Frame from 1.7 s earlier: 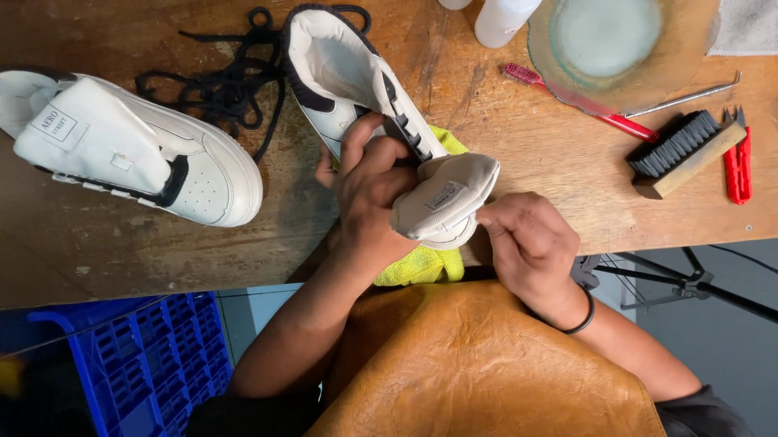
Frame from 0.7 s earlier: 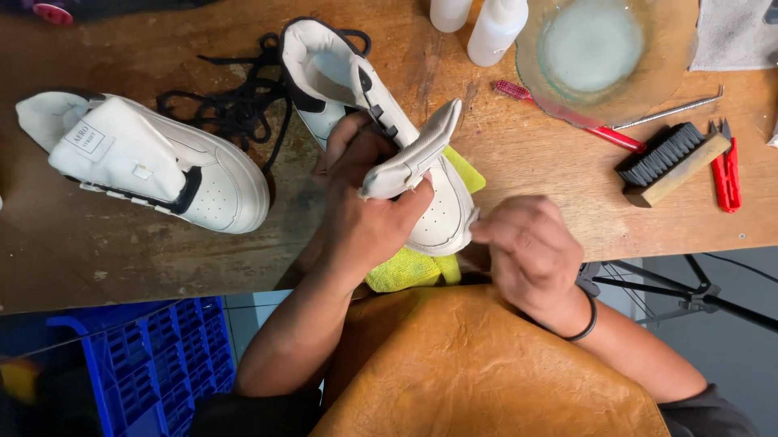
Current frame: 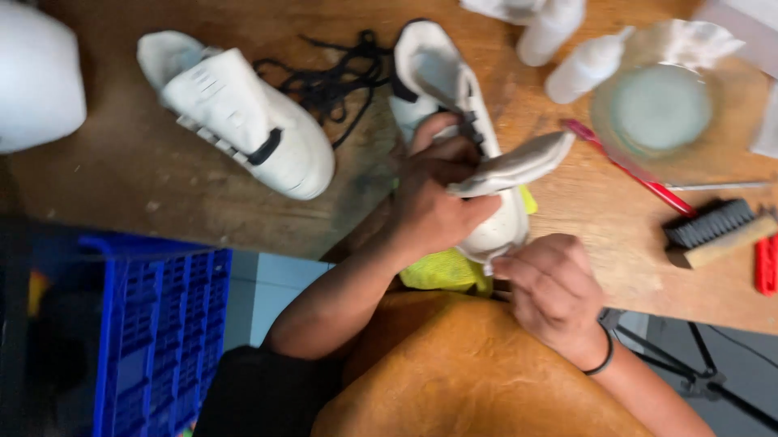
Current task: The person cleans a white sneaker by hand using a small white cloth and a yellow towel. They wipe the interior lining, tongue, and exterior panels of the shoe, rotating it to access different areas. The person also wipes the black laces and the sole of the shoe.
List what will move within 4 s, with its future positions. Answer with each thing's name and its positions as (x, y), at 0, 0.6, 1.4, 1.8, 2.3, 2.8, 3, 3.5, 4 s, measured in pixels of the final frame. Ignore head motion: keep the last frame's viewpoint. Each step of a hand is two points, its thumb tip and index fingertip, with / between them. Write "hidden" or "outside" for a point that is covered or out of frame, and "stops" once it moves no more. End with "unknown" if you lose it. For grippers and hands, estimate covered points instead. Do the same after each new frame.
white sneaker with black trim: (462, 140) (442, 158) (441, 143) (456, 134) (448, 118) (508, 153) (511, 173) (468, 185) (456, 155)
small white cloth wad: (490, 265) (503, 250) (515, 234) (518, 234) (524, 242) (533, 249) (533, 250) (533, 250) (473, 231)
left hand: (493, 185)/(481, 187) (439, 207)/(430, 219) (413, 172)/(436, 175) (483, 138)/(463, 143) (462, 163)/(465, 174) (521, 221)/(532, 198) (528, 255)/(524, 238) (454, 159)/(436, 174) (444, 128)/(429, 154)
right hand: (518, 254)/(499, 258) (524, 233)/(520, 236) (525, 230)/(522, 233) (529, 231)/(525, 232) (535, 238)/(530, 238) (543, 246)/(538, 245) (544, 247)/(539, 247) (544, 247)/(547, 241) (478, 233)/(471, 231)

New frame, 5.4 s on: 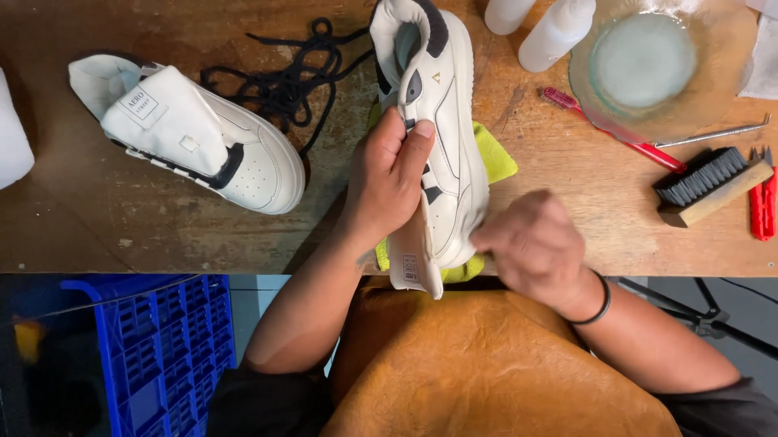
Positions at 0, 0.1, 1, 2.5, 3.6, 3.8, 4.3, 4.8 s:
white sneaker with black trim: (438, 143) (436, 141) (436, 143) (444, 134) (448, 133) (446, 130) (444, 135) (444, 137)
small white cloth wad: (469, 238) (467, 241) (449, 265) hidden hidden (474, 194) (464, 196) (466, 205)
left hand: (424, 121)/(415, 149) (418, 120)/(413, 146) (412, 122)/(410, 146) (436, 112)/(427, 142) (442, 103)/(436, 135) (445, 100)/(440, 131) (430, 114)/(434, 131) (432, 115)/(436, 133)
right hand: (493, 250)/(465, 250) (491, 248)/(464, 247) (466, 263)/(468, 272) (484, 221)/(464, 217) (480, 241)/(454, 240) (491, 207)/(471, 208) (495, 192)/(478, 204) (476, 212)/(467, 212)

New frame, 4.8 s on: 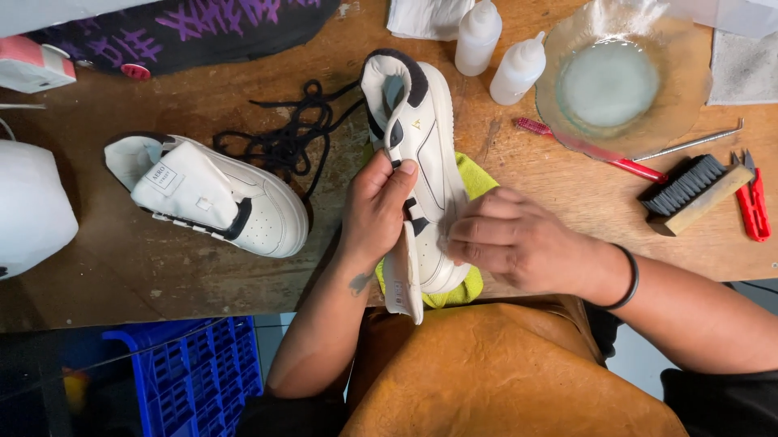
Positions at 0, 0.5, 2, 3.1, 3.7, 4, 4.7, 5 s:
white sneaker with black trim: (423, 178) (423, 177) (406, 196) (380, 192) (380, 187) (391, 188) (403, 174) (403, 173)
small white cloth wad: (444, 240) (444, 243) hidden hidden hidden hidden (426, 227) (425, 230)
translucent squeeze bottle: (518, 70) (518, 70) (514, 77) (522, 80) (501, 106) (505, 73) (504, 66) (504, 66)
left hand: (408, 161)/(415, 175) (410, 160)/(416, 174) (396, 180)/(391, 172) (345, 188)/(359, 164) (350, 192)/(348, 141) (365, 190)/(371, 157) (389, 182)/(374, 145) (388, 182)/(382, 144)
right hand: (453, 246)/(447, 246) (451, 245)/(449, 248) (517, 49)/(526, 36) (567, 28)/(557, 34) (548, 33)/(545, 43) (539, 42)/(515, 45) (446, 228)/(429, 227) (445, 230)/(425, 239)

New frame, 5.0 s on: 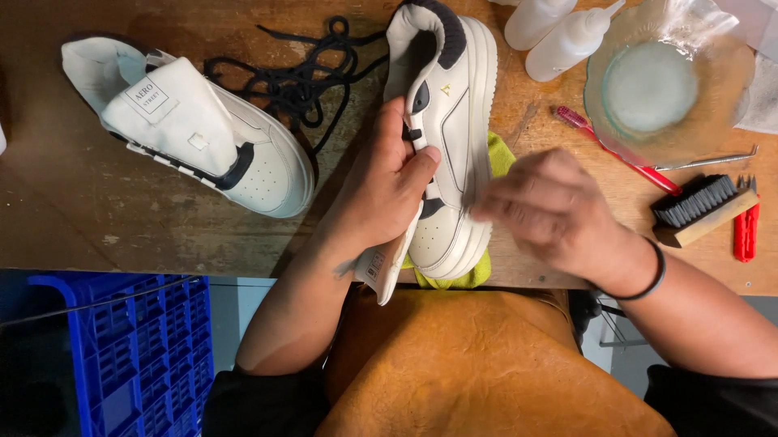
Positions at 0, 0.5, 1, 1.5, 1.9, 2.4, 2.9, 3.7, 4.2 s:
white sneaker with black trim: (447, 146) (445, 149) (448, 152) (447, 149) (450, 148) (452, 151) (448, 152) (448, 146) (444, 169)
small white cloth wad: (468, 212) hidden hidden hidden hidden hidden hidden (500, 216) hidden
right hand: (490, 216)/(469, 222) (474, 219)/(464, 219) (473, 230)/(463, 228) (495, 203)/(477, 214) (475, 246)/(462, 250) (474, 278)/(457, 272) (487, 212)/(471, 219) (519, 238)/(485, 236) (491, 243)/(464, 250)

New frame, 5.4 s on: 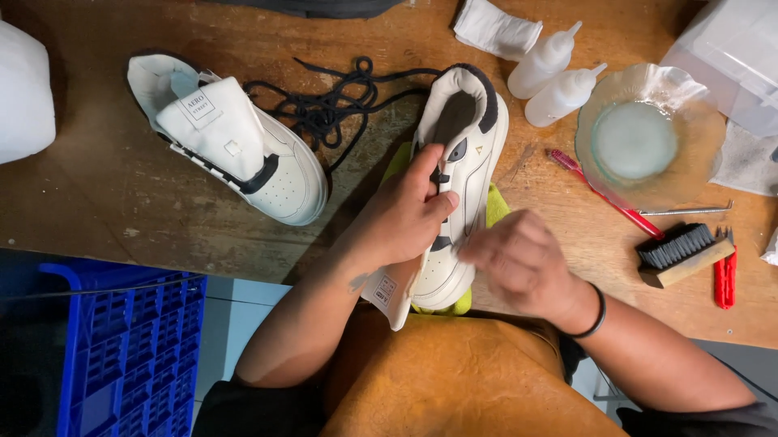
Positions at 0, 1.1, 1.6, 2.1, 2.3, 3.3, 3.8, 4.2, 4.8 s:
white sneaker with black trim: (459, 192) (461, 194) (463, 195) (462, 196) (463, 196) (462, 194) (452, 189) (442, 186) (443, 186)
small white cloth wad: hidden (471, 239) (456, 237) (470, 237) (464, 218) (465, 233) (485, 246) (477, 212) hidden
left hand: (456, 201)/(449, 153) (454, 190)/(459, 154) (460, 192)/(463, 157) (457, 194)/(462, 160) (461, 196)/(468, 164) (458, 204)/(452, 159) (444, 195)/(435, 144) (435, 210)/(424, 137) (438, 197)/(417, 132)
right hand: (482, 237)/(465, 243) (479, 237)/(469, 236) (465, 232)/(460, 231) (475, 235)/(470, 236) (472, 220)/(470, 217) (484, 234)/(469, 232) (500, 233)/(490, 240) (490, 201)/(482, 211) (456, 228)/(450, 228)

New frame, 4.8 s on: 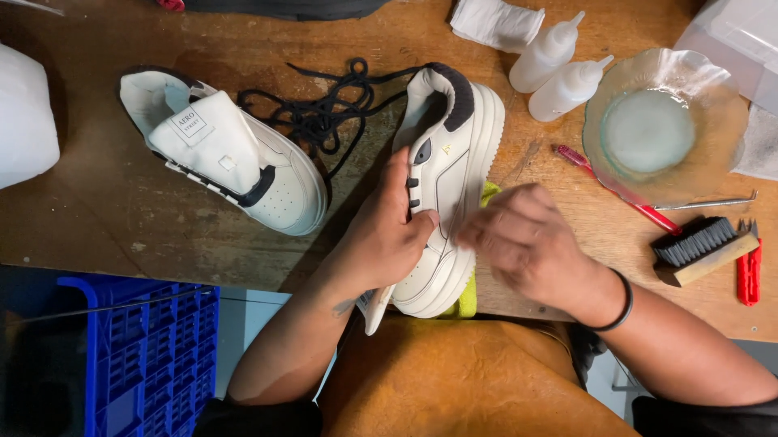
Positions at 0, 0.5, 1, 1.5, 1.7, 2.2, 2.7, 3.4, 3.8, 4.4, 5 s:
small white cloth wad: hidden hidden hidden hidden hidden (472, 184) (467, 177) hidden hidden hidden (456, 194)
left hand: (437, 206)/(414, 139) (439, 209)/(417, 144) (441, 208)/(421, 145) (440, 209)/(421, 144) (439, 208)/(420, 145) (430, 214)/(427, 145) (447, 188)/(428, 147) (437, 191)/(416, 149) stops
right hand: (457, 238)/(451, 238) (464, 237)/(455, 238) (471, 236)/(460, 234) (468, 235)/(462, 232) (465, 239)/(456, 238) (489, 184)/(480, 185) (472, 195)/(456, 195) (464, 217)/(451, 219) (466, 209)/(453, 207) (464, 216)/(447, 219) (478, 187)/(456, 191)

